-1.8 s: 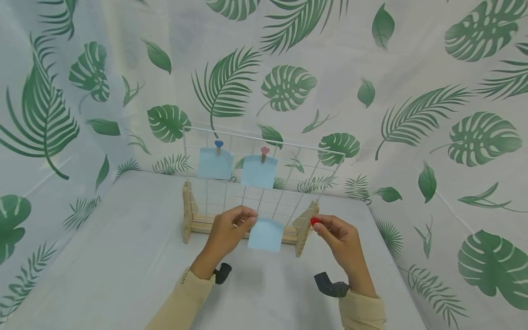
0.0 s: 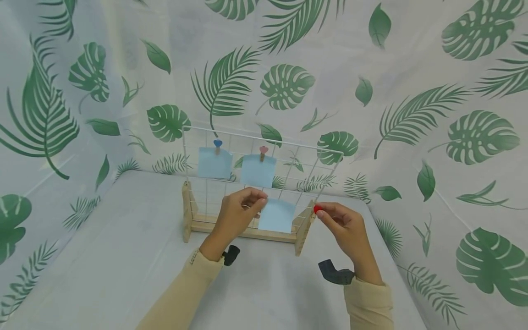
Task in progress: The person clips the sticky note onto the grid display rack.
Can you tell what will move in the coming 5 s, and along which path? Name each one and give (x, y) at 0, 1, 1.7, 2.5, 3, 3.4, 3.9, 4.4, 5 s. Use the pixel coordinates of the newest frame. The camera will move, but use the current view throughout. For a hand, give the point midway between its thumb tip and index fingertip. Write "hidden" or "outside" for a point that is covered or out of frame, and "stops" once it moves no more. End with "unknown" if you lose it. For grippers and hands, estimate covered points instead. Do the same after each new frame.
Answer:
light blue sticky note: (276, 215) (282, 209) (283, 203) (287, 200) (289, 196) (292, 194) (294, 188) (296, 186) (298, 184)
wooden clip with red heart: (316, 211) (316, 206) (314, 199) (314, 195) (314, 192) (315, 186) (315, 179) (315, 174) (314, 171)
left hand: (276, 200) (283, 194) (284, 188) (288, 185) (290, 181) (291, 178) (294, 174) (296, 171) (298, 170)
right hand: (325, 210) (325, 205) (325, 200) (325, 195) (325, 190) (327, 183) (326, 177) (327, 173) (328, 169)

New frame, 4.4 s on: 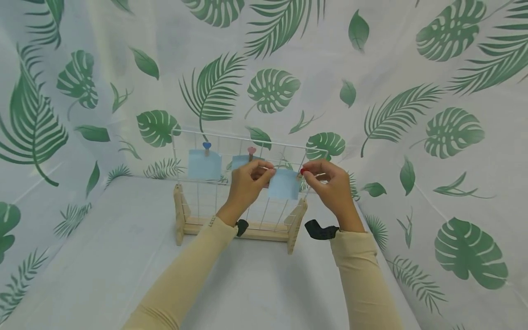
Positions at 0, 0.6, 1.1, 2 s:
wooden clip with red heart: (302, 172) (301, 169) (301, 165) (294, 160)
right hand: (313, 171) (314, 167) (312, 163) (307, 158)

